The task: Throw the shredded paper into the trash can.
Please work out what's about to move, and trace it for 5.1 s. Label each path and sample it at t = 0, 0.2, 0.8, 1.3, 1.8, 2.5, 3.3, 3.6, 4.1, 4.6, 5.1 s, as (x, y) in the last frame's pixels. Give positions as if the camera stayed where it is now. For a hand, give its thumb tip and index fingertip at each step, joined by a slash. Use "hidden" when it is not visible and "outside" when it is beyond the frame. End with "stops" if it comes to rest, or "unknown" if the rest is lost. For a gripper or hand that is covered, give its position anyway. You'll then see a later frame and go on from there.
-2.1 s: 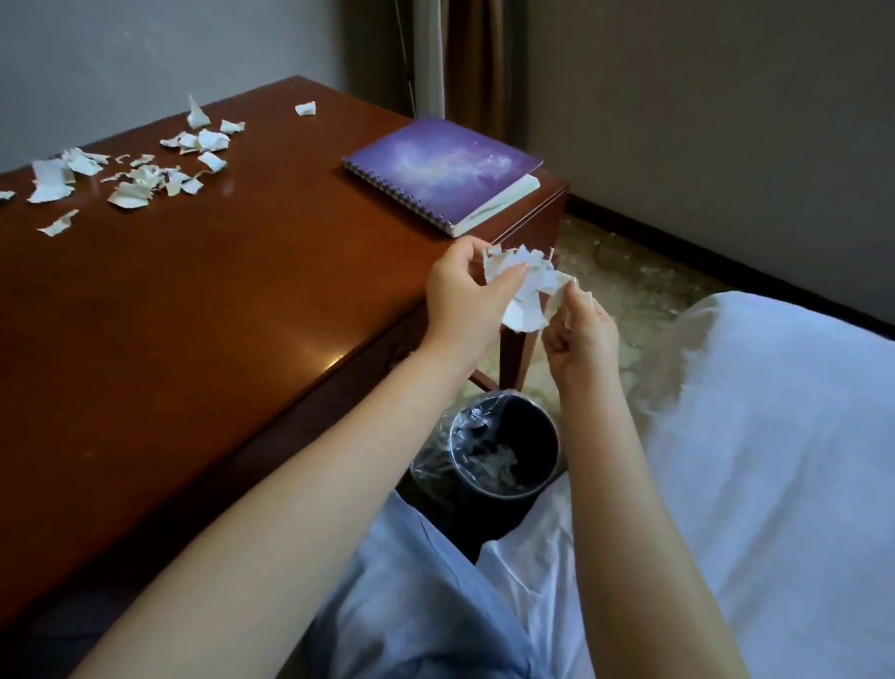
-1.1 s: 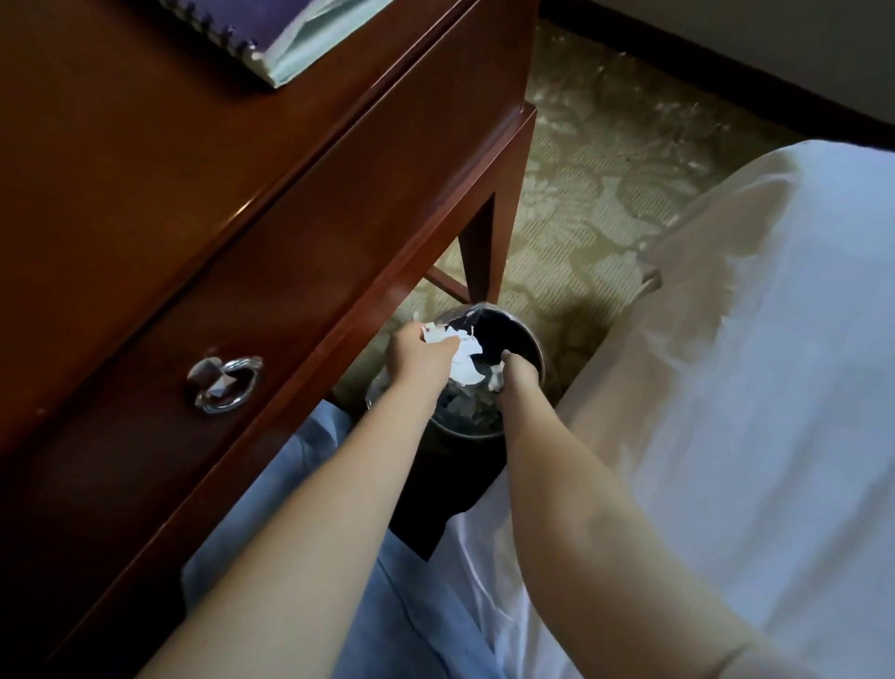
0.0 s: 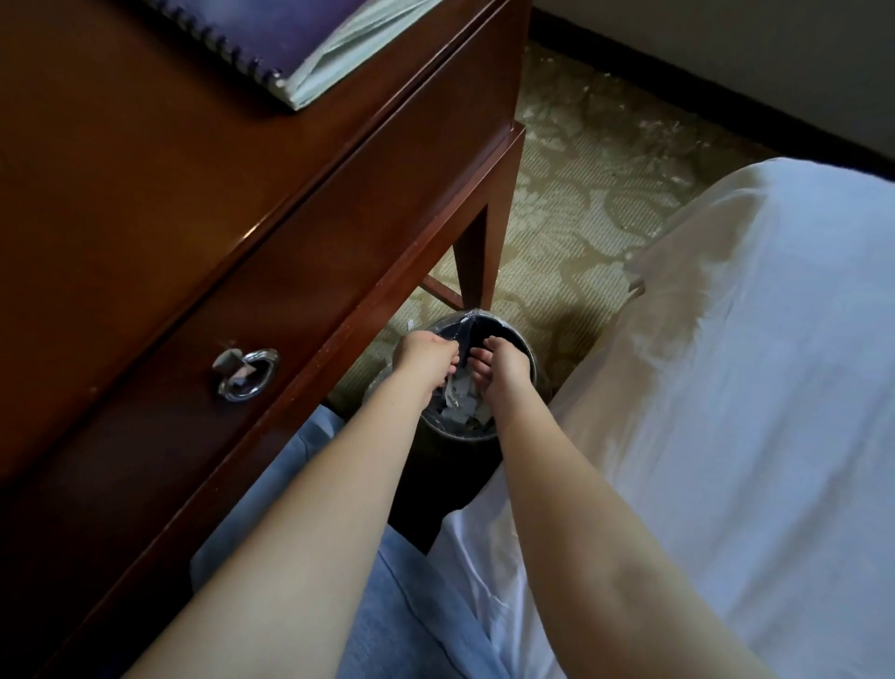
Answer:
left hand: (451, 344)/(460, 353) (446, 337)/(454, 342) (455, 256)/(467, 256) unknown
right hand: (484, 341)/(471, 348) (486, 337)/(476, 342) (506, 235)/(500, 225) outside outside outside outside outside outside outside outside

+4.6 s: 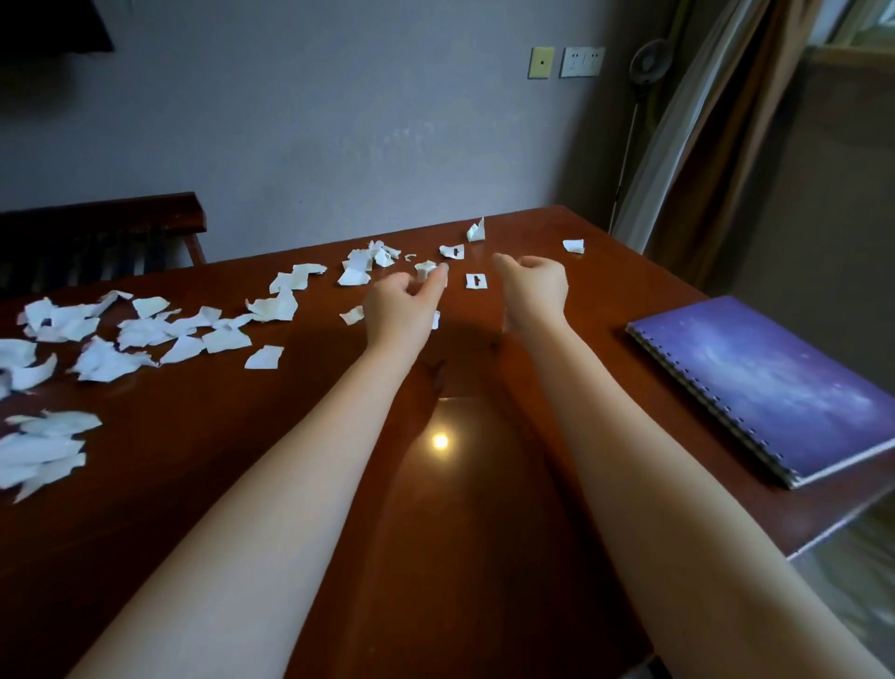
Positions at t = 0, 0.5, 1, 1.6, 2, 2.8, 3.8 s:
bunch of white paper scraps: (427, 277) (546, 387) outside (774, 669) (735, 651) outside hidden
small bunch of white paper scraps: (508, 316) (624, 438) (893, 641) outside outside hidden hidden
left hand: (440, 260)/(431, 304) (559, 356)/(562, 394) outside (806, 659)/outside (759, 634)/(752, 667) (746, 657)/(715, 669) (760, 655)/(763, 663)
right hand: (500, 254)/(503, 266) (632, 347)/(614, 383) outside (803, 678)/outside outside outside (771, 664)/(748, 649)

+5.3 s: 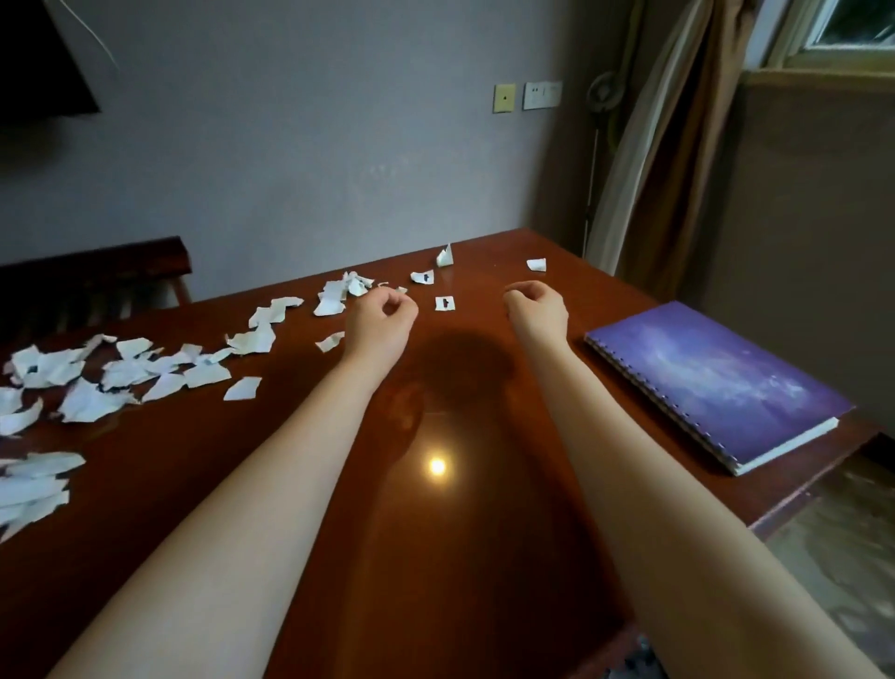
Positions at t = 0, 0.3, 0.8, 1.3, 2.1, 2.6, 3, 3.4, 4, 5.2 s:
bunch of torn white paper pieces: (338, 293) (338, 293) (338, 293) (338, 293) (338, 293) (338, 293) (338, 293) (342, 283) (323, 294) (274, 319)
small bunch of torn white paper pieces: (537, 265) (537, 265) (482, 268) (463, 283) (455, 295) hidden hidden hidden (369, 290) (346, 282)
left hand: (407, 299)/(413, 302) (437, 270)/(431, 256) (451, 261)/(460, 231) (430, 272)/(430, 265) (430, 274)/(421, 270) (380, 239)/(387, 249) (334, 273)/(318, 276) (353, 291)/(337, 281) (332, 280)/(318, 276) (290, 299)/(270, 310)
right hand: (513, 291)/(504, 284) (504, 275)/(521, 259) (477, 273)/(483, 256) (445, 290)/(448, 261) (448, 287)/(452, 285) (451, 276)/(462, 290) (378, 293)/(393, 284) (392, 274)/(400, 285) (364, 253)/(373, 262) (358, 270)/(352, 283)

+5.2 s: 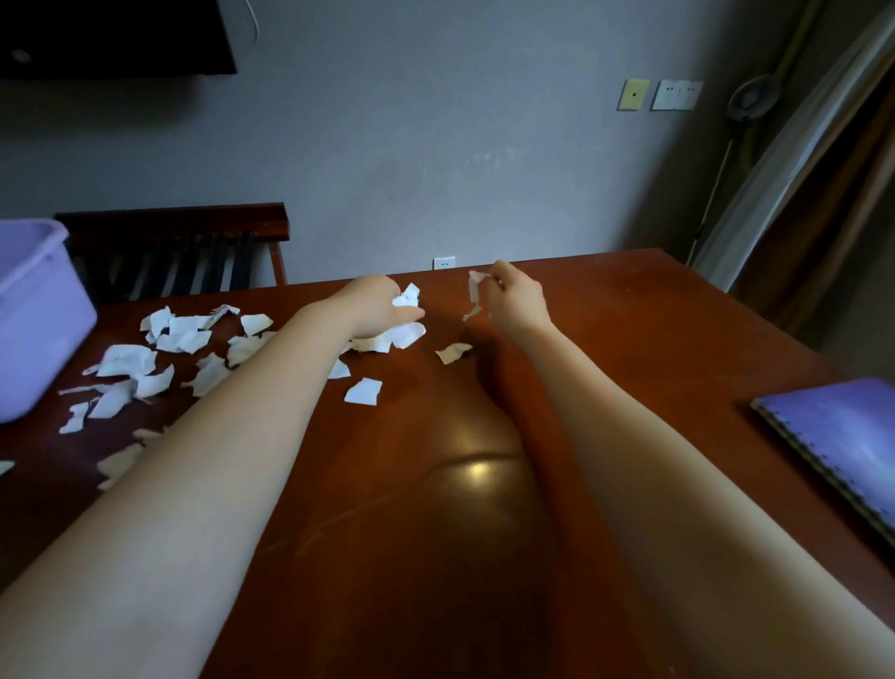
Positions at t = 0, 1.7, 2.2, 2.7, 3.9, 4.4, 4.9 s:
bunch of torn white paper pieces: (400, 322) outside outside outside hidden hidden hidden
small bunch of torn white paper pieces: (477, 291) outside outside outside hidden hidden hidden
left hand: (421, 303)/(395, 310) outside outside outside outside outside outside
right hand: (495, 282)/(489, 296) outside outside outside outside outside outside

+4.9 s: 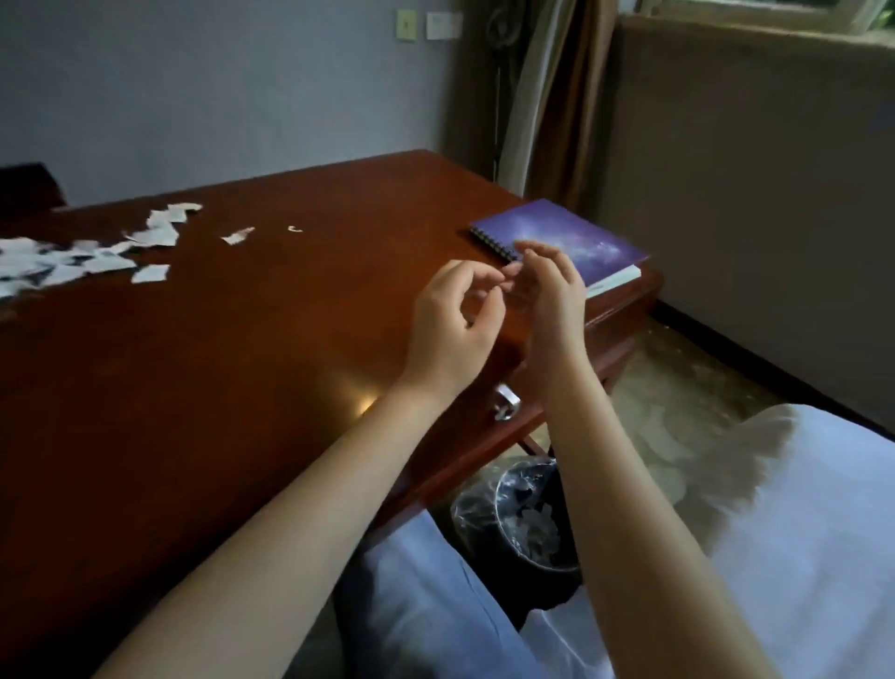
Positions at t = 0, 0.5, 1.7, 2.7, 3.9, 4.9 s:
bunch of flat white paper scraps: (92, 262) (92, 262) (95, 266) (100, 261) (90, 244) (120, 289)
small bunch of flat white paper scraps: (158, 228) (158, 228) (138, 261) hidden (220, 228) (212, 224)
left hand: (490, 286)/(498, 282) (137, 267)/(137, 255) (80, 259)/(78, 260) (86, 250)/(67, 248) (81, 221)/(81, 232) (119, 275)/(103, 266)
right hand: (521, 259)/(514, 249) (212, 227)/(198, 219) (112, 252)/(105, 245) (130, 242)/(149, 248) (225, 232)/(235, 228) (227, 226)/(228, 222)

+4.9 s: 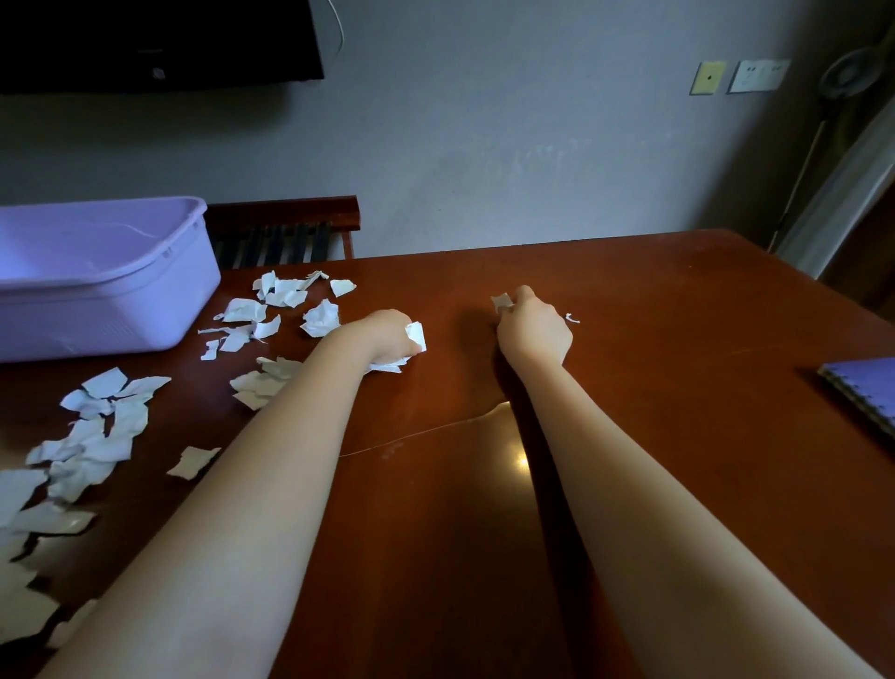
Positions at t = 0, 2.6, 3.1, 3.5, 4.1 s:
bunch of flat white paper scraps: (407, 346) outside outside hidden hidden
left hand: (416, 341)/(403, 325) outside outside outside outside
right hand: (516, 309)/(516, 303) outside outside outside outside

